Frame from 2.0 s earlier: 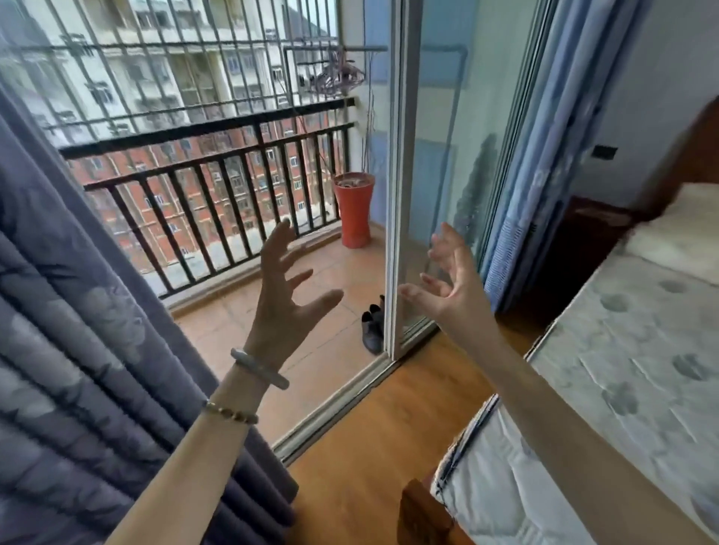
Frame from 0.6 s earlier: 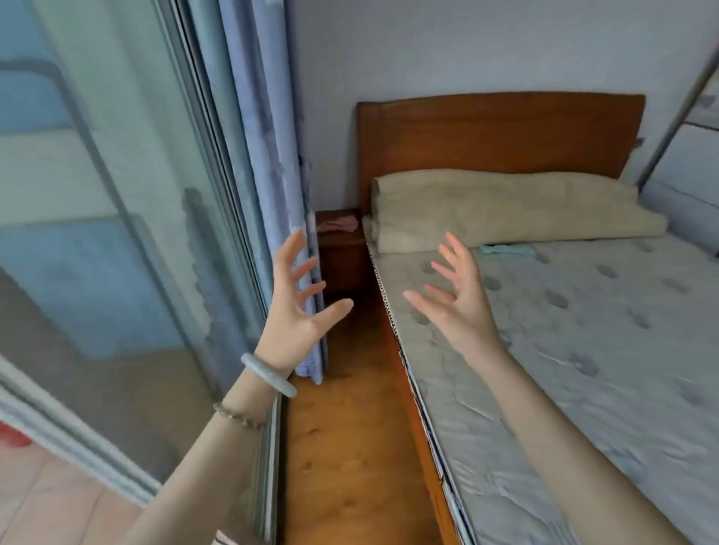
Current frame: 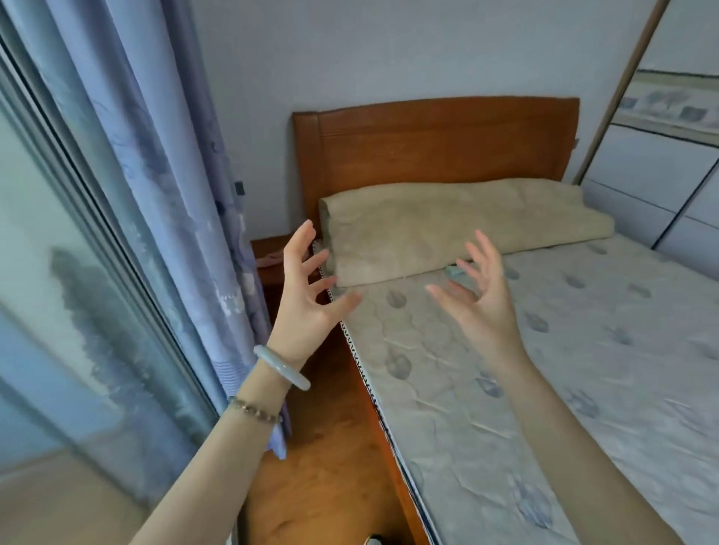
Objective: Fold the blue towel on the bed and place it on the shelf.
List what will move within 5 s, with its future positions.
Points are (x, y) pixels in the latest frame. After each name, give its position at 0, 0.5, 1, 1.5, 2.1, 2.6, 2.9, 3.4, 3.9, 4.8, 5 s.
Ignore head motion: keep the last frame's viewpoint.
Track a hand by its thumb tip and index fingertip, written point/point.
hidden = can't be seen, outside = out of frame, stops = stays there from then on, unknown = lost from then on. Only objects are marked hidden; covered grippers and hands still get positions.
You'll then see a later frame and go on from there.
light blue towel: (456, 271) (456, 271) (456, 271) (456, 271) (456, 271) (479, 266) (476, 269) (458, 278) (430, 309) stops
left hand: (363, 290)/(313, 223) (378, 184)/(354, 142) (385, 151)/(377, 122) (426, 175)/(426, 150) (454, 225)/(463, 212) (457, 275)/(467, 266) (457, 268)/(463, 266) (446, 278)/(452, 272) (410, 294)/(413, 298) (444, 311)/(440, 313) (441, 297)/(439, 300)
right hand: (426, 286)/(472, 231) (416, 193)/(446, 159) (414, 164)/(448, 145) (447, 176)/(479, 164) (474, 218)/(493, 215) (473, 262)/(486, 264) (470, 271)/(483, 273) (461, 283)/(470, 285) (445, 313)/(452, 315) (442, 317)/(438, 316) (447, 317)/(447, 315)

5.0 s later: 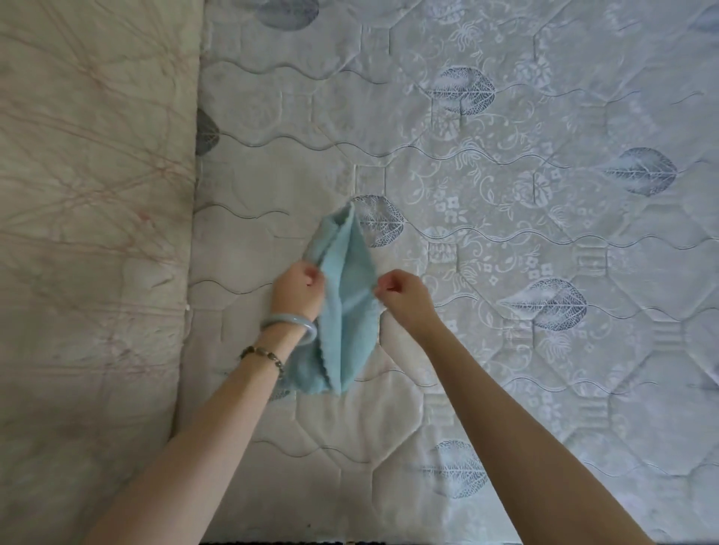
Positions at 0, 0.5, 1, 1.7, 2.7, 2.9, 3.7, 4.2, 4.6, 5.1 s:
light blue towel: (338, 303) (354, 277) (352, 278) (348, 290) (348, 253) (349, 247) (351, 247) (356, 248) (336, 245) (302, 239)
left hand: (316, 270)/(318, 275) (280, 255)/(269, 259) (298, 350)/(282, 324) (273, 376)/(273, 369) (263, 231)/(256, 246) (268, 213)/(258, 223) (324, 277)/(319, 237) (360, 281)/(354, 212) (311, 262)/(305, 242) (285, 232)/(288, 223)
right hand: (377, 290)/(375, 289) (439, 265)/(449, 260) (429, 328)/(439, 276) (425, 362)/(411, 354) (425, 232)/(441, 249) (424, 219)/(433, 235) (377, 264)/(382, 234) (426, 259)/(434, 267) (384, 248)/(391, 240) (272, 255)/(287, 248)

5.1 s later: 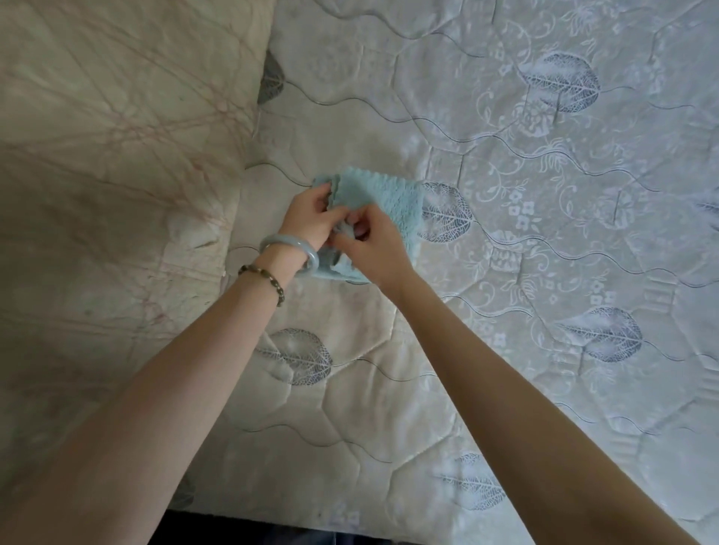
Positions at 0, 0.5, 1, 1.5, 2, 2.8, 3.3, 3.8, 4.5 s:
light blue towel: (368, 221) (356, 229) (356, 229) (360, 241) (452, 303) hidden hidden hidden hidden
left hand: (347, 209)/(350, 200) (334, 210)/(316, 168) (352, 249)/(346, 200) (342, 226)/(322, 232) (374, 246)/(362, 250) unknown
right hand: (331, 233)/(347, 228) (365, 233)/(376, 199) (382, 249)/(402, 215) (383, 235)/(395, 245) (481, 261)/(489, 236) unknown

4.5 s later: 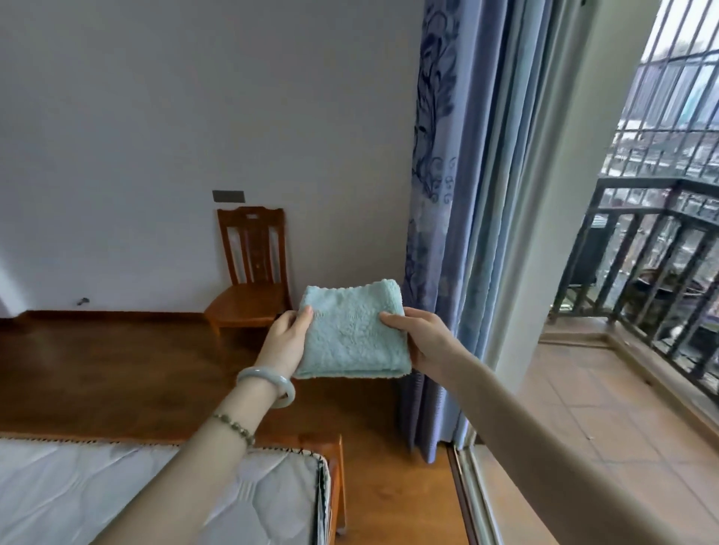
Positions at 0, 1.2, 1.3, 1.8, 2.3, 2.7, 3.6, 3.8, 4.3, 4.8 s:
light blue towel: (353, 330) (282, 226) (266, 225) (182, 213) (115, 211) (62, 202) outside outside outside outside
left hand: (311, 302)/(318, 313) (259, 218)/(262, 229) (242, 217)/(246, 227) (158, 205)/(160, 214) (93, 202)/(97, 212) (39, 191)/(44, 201) outside outside outside outside
right hand: (379, 318)/(377, 318) (289, 218)/(285, 221) (272, 216)/(268, 219) (188, 202)/(182, 205) (120, 199)/(115, 201) (67, 189)/(59, 192) outside outside outside outside

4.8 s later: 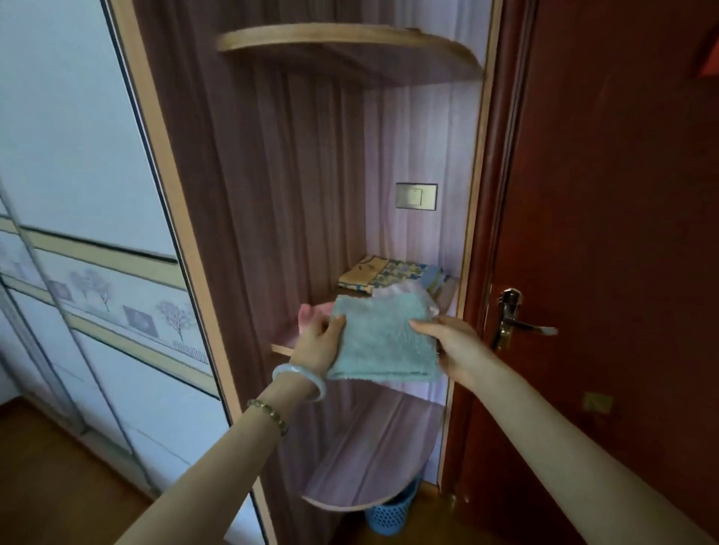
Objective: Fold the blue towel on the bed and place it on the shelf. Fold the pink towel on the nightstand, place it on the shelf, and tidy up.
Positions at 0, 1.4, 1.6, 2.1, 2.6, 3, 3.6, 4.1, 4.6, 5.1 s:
light blue towel: (382, 337) (328, 344) (316, 346) (316, 346) hidden hidden hidden hidden hidden hidden
left hand: (341, 313)/(343, 318) (339, 314)/(315, 303) (321, 295)/(294, 287) outside unknown
right hand: (408, 325)/(406, 321) (331, 312)/(325, 296) (317, 272)/(306, 273) outside unknown

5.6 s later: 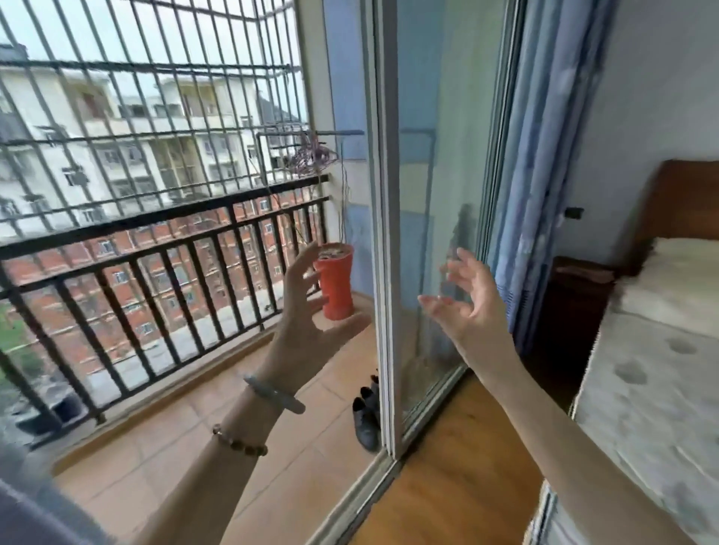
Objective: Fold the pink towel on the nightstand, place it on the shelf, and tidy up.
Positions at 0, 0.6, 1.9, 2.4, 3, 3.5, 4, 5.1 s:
left hand: (377, 319)/(324, 248) (450, 242)/(431, 203) (609, 174)/(603, 157) (641, 181)/(627, 166) (627, 201)/(618, 187) (609, 221)/(604, 210) (584, 254)/(576, 250) (566, 246)/(562, 247)
right hand: (414, 294)/(452, 246) (497, 243)/(530, 214) (633, 182)/(663, 166) (654, 181)/(675, 168) (643, 194)/(658, 185) (627, 216)/(633, 209) (605, 254)/(604, 252) (608, 236)/(608, 236)

